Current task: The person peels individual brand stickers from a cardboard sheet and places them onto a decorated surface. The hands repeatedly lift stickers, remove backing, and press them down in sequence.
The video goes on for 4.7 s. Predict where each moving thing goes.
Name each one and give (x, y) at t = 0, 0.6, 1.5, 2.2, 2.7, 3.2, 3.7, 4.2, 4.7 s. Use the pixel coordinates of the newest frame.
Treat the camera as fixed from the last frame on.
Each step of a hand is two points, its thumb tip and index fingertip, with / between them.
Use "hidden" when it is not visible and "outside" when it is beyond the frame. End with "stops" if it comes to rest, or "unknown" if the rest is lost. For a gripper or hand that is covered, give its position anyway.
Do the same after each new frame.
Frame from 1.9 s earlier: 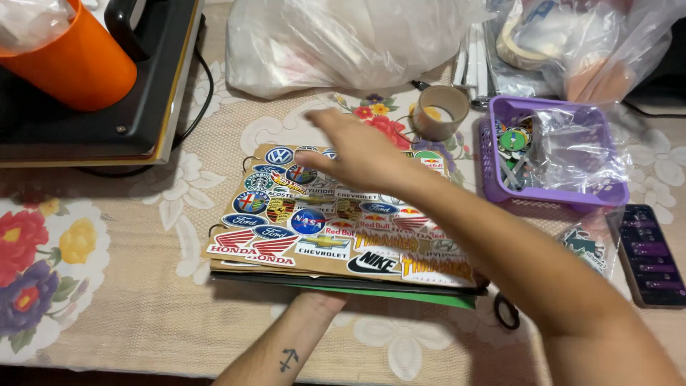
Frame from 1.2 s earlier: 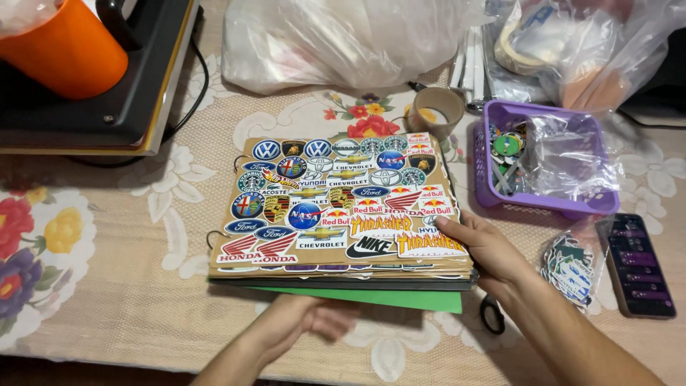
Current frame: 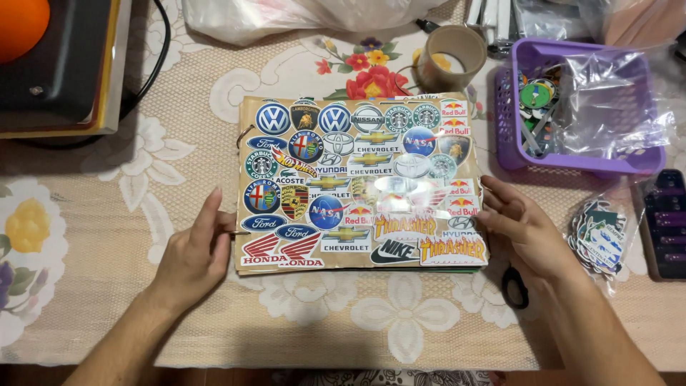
round blue Volkswagen sticker: (334, 118) (342, 125) (351, 124) (351, 124) (349, 128) (344, 132) (348, 135) (370, 166) (393, 196)
smaller round NASA sticker: (419, 142) (426, 150) stops
left hand: (222, 239)/(214, 195) (239, 251)/(225, 191) (265, 151)/(212, 94) (270, 158)/(218, 93) (275, 163)/(217, 96) (341, 172)/(316, 88) (344, 173)/(320, 92) (335, 145)/(312, 91) (378, 205)/(350, 130)
right hand: (481, 216)/(480, 177) (472, 224)/(493, 178) (416, 146)/(419, 93) (354, 136)/(340, 113) (355, 137)/(345, 114) (353, 145)/(337, 122) (350, 136)/(349, 127) (377, 182)/(386, 186) (399, 205)/(401, 194)

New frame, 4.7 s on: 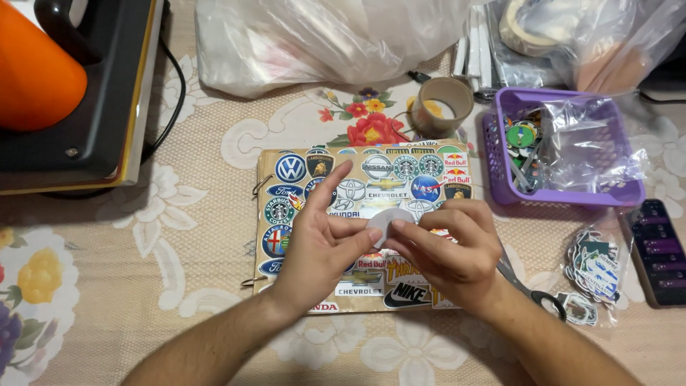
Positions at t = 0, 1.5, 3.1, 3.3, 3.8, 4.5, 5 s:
round blue Volkswagen sticker: (390, 226) (394, 228) (515, 220) (513, 214) (530, 223) stops
left hand: (377, 235)/(349, 167) (386, 238)/(350, 170) (376, 314)/(382, 302) (368, 306)/(373, 297) unknown
right hand: (396, 234)/(397, 224) (405, 228)/(405, 226) (521, 220)/(525, 230) (516, 213)/(529, 228) (523, 250)/(533, 233) (511, 256)/(516, 240) (462, 224)/(462, 205)

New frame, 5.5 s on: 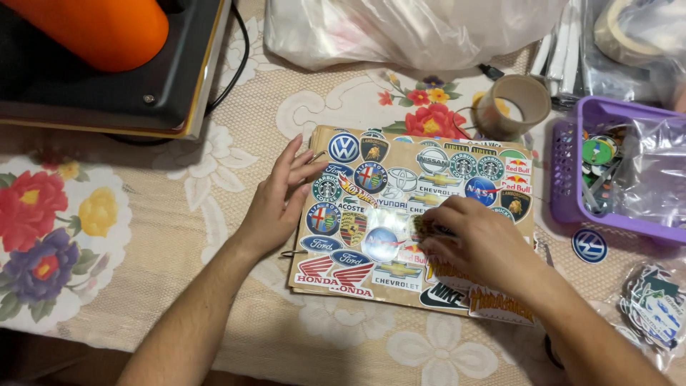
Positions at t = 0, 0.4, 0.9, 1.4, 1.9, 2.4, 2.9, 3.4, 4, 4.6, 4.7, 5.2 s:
larger round NASA sticker: (382, 244) (382, 244) (381, 243) (380, 243) (382, 245) (427, 265) (459, 262) (458, 265) (463, 272) (463, 274) (486, 272) (609, 264)
left hand: (306, 188)/(301, 137) (325, 209)/(319, 151) (366, 274)/(368, 185) (368, 273)/(371, 185) (367, 274)/(372, 186) (397, 262)/(392, 192) (429, 257)/(410, 184) (432, 259)/(413, 186) (436, 264)/(421, 198) (436, 267)/(424, 197) (458, 275)/(462, 208) (598, 287)/(630, 293)
right hand: (426, 242)/(424, 218) (383, 256)/(388, 222) (375, 246)/(390, 228) (384, 235)/(388, 229) (389, 241)/(392, 238) (436, 285)/(432, 282) (443, 277)/(442, 263) (455, 275)/(446, 271) (485, 277)/(469, 277) (550, 276)/(548, 267) (567, 298)/(561, 299) outside

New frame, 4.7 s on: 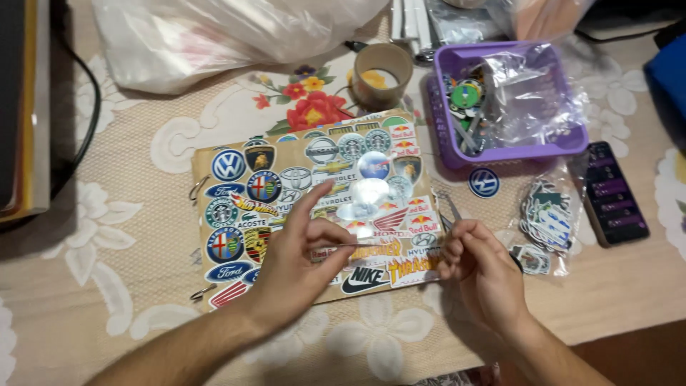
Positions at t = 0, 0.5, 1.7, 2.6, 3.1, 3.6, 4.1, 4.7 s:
larger round NASA sticker: (359, 246) (488, 192) hidden (459, 189) stops
smaller round NASA sticker: (374, 165) (374, 165) (371, 162) (374, 168) (331, 137) (290, 160) (288, 161) (279, 164)
left hand: (354, 252)/(336, 189) (496, 214)/(520, 210) (171, 193)/(134, 165) (369, 209)/(355, 122) (280, 159)/(210, 72) (272, 203)/(227, 130) (272, 201)/(230, 128) (277, 198)/(261, 139)
right hand: (465, 235)/(460, 238) (583, 250)/(567, 242) (378, 171)/(378, 149) (374, 160)/(380, 154) (338, 129)/(348, 126) (300, 157)/(301, 148) (292, 157)/(295, 146) (293, 164)/(298, 140)

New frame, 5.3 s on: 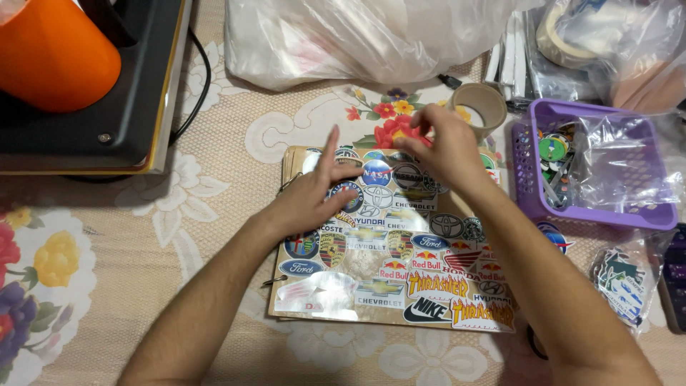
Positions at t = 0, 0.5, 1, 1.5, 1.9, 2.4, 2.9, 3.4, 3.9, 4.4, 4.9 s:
Lamborghini shield sticker: (482, 213) (482, 213) (482, 207) (478, 202) (478, 204) (452, 242) (432, 229) (425, 225) (430, 225) (425, 225) (423, 227)
left hand: (355, 190)/(336, 128) (294, 162)/(282, 115) (325, 184)/(329, 131) (467, 236)/(490, 156) (467, 239)/(490, 157) (434, 223)/(419, 180) (422, 234)/(400, 171) (416, 234)/(383, 169) (417, 238)/(380, 173) stops
right hand: (401, 146)/(415, 130) (493, 207)/(491, 201) (489, 218)/(486, 197) (486, 206)/(484, 183) (485, 202)/(490, 195) (464, 255)/(457, 256) (425, 241)/(435, 229) (427, 234)/(432, 230) (426, 235)/(432, 231) (424, 233)/(430, 230) (424, 230)/(433, 236)

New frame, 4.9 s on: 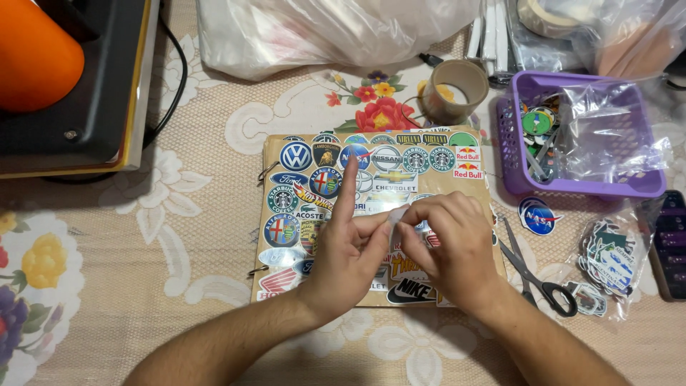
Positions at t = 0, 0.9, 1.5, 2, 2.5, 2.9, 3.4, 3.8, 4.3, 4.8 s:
Lamborghini shield sticker: (399, 218) (397, 215) (400, 223) (400, 219) (399, 230) (398, 231) (394, 220) (425, 294) (535, 211) hidden
left hand: (389, 228)/(349, 161) (390, 228)/(346, 160) (388, 227)/(345, 156) (392, 226)/(345, 156) (390, 221)/(353, 154) (387, 217)/(361, 159) (390, 219)/(361, 155) (419, 302)/(438, 280) (365, 253)/(346, 178) (275, 177)/(243, 123)
right hand: (400, 221)/(410, 225) (399, 220)/(408, 223) (405, 235)/(417, 219) (399, 228)/(403, 223) (403, 235)/(411, 232) (408, 237)/(415, 238) (449, 231)/(442, 230) (432, 275)/(432, 293) (545, 211)/(559, 225) (463, 177)/(461, 182)

